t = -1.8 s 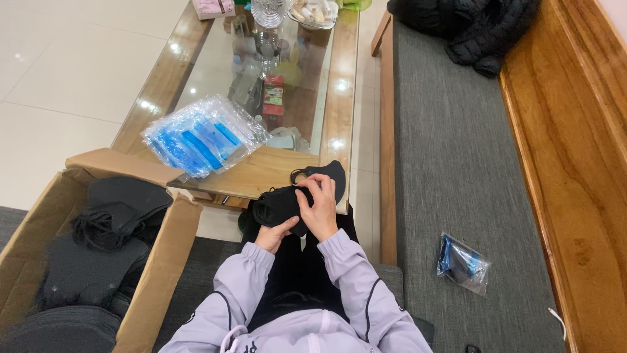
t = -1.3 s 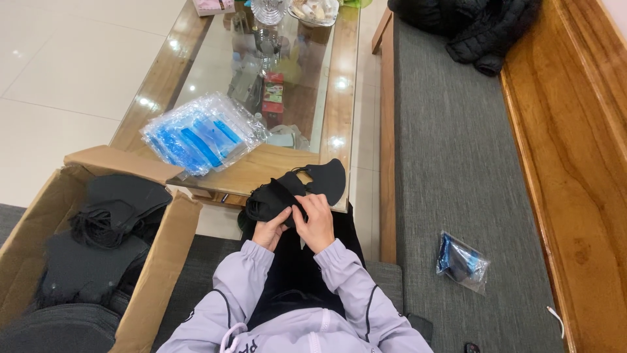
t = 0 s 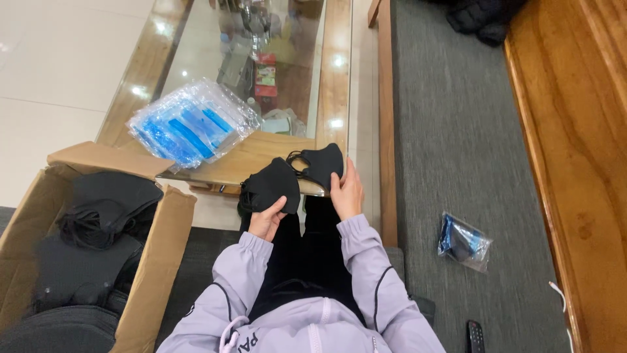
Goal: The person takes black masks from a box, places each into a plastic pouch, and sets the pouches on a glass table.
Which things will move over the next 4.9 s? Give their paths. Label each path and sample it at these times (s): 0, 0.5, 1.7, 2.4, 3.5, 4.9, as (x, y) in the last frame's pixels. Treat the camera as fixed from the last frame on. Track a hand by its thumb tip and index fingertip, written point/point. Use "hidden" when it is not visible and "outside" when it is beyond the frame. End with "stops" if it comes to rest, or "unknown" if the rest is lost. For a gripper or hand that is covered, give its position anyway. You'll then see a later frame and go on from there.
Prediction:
black face mask: hidden hidden (276, 190) (276, 195) (323, 166) (324, 163)
left hand: (284, 201)/(278, 189) (286, 200)/(277, 185) (290, 201)/(281, 186) (300, 206)/(290, 190) (281, 200)/(277, 189) (292, 199)/(282, 184)
right hand: (335, 174)/(348, 159) (327, 178)/(332, 165) (294, 194)/(302, 170) (295, 180)/(291, 178) (336, 176)/(337, 174) (296, 194)/(303, 173)

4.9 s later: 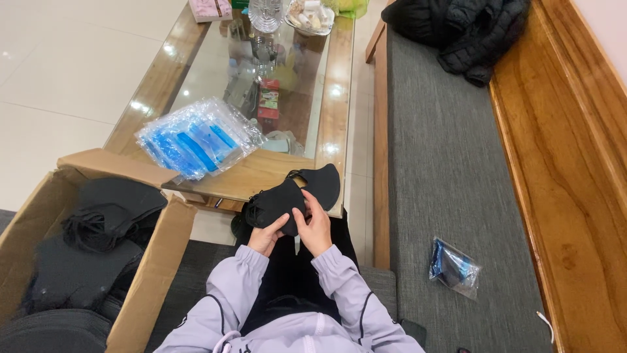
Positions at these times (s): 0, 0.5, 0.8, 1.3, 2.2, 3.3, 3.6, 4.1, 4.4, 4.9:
black face mask: (278, 205) (280, 206) (279, 209) (278, 208) (308, 184) (320, 182) (323, 176) stops
left hand: (289, 216)/(279, 201) (290, 216)/(281, 202) (294, 219)/(284, 204) (298, 219)/(286, 206) (281, 216)/(274, 202) (284, 219)/(278, 204) (290, 223)/(282, 206) (297, 228)/(289, 212) (295, 226)/(285, 210) (285, 219)/(277, 205)
right hand: (294, 210)/(302, 190) (294, 202)/(301, 180) (291, 193)/(289, 179) (289, 195)/(288, 187) (322, 197)/(322, 196) (330, 194)/(334, 187) (304, 193)/(306, 177) (299, 195)/(296, 190) (296, 200)/(296, 194) (299, 206)/(298, 199)

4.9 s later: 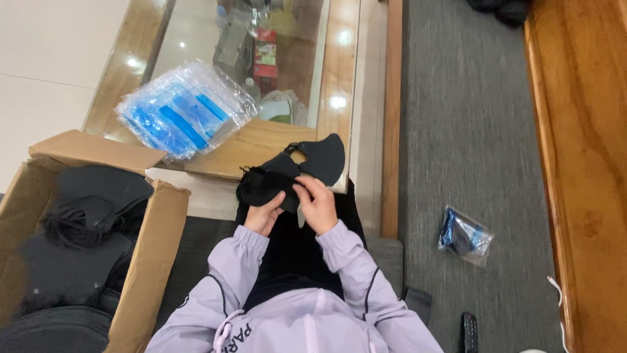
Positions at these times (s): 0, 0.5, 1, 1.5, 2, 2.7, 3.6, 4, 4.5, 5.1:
black face mask: (271, 184) (320, 156) (319, 155) (320, 156) (320, 155) (322, 157) (322, 157) (322, 157) (322, 157) hidden
black face mask: hidden hidden hidden hidden hidden (276, 187) (276, 189) (273, 186) (271, 182) (308, 159)
right hand: (296, 184)/(295, 177) (332, 168)/(338, 162) (331, 166)/(339, 155) (330, 169)/(342, 154) (324, 168)/(328, 158) (293, 180)/(301, 156) (298, 174)/(292, 163) (292, 184)/(296, 176) (293, 188)/(293, 181) (326, 169)/(327, 169)

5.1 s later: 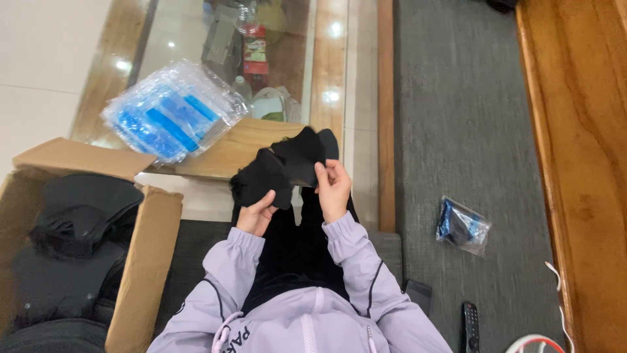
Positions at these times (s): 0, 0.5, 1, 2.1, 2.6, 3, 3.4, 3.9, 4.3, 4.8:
black face mask: hidden hidden hidden (267, 182) (265, 182) (263, 181) (265, 183) (313, 153) stops
right hand: (320, 165)/(321, 165) (329, 162)/(336, 157) (319, 164)/(325, 155) (283, 190)/(288, 162) (287, 188)/(287, 164) (281, 191)/(281, 183) (292, 181)/(291, 173) (327, 163)/(329, 159) (328, 160)/(343, 148) (312, 169)/(317, 149)

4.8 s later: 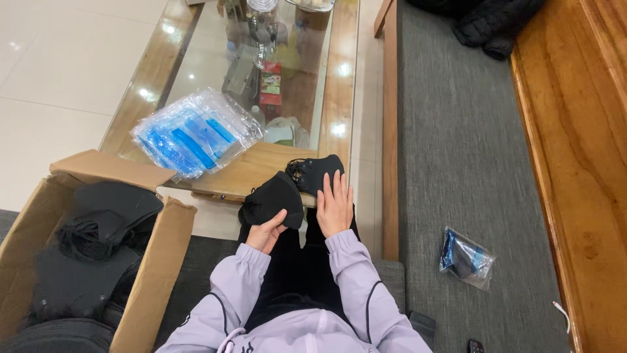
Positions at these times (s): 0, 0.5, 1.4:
left hand: (285, 213)/(277, 197) (287, 214)/(278, 197) (299, 220)/(289, 202)
right hand: (320, 191)/(326, 173) (319, 192)/(325, 173) (292, 200)/(292, 178)

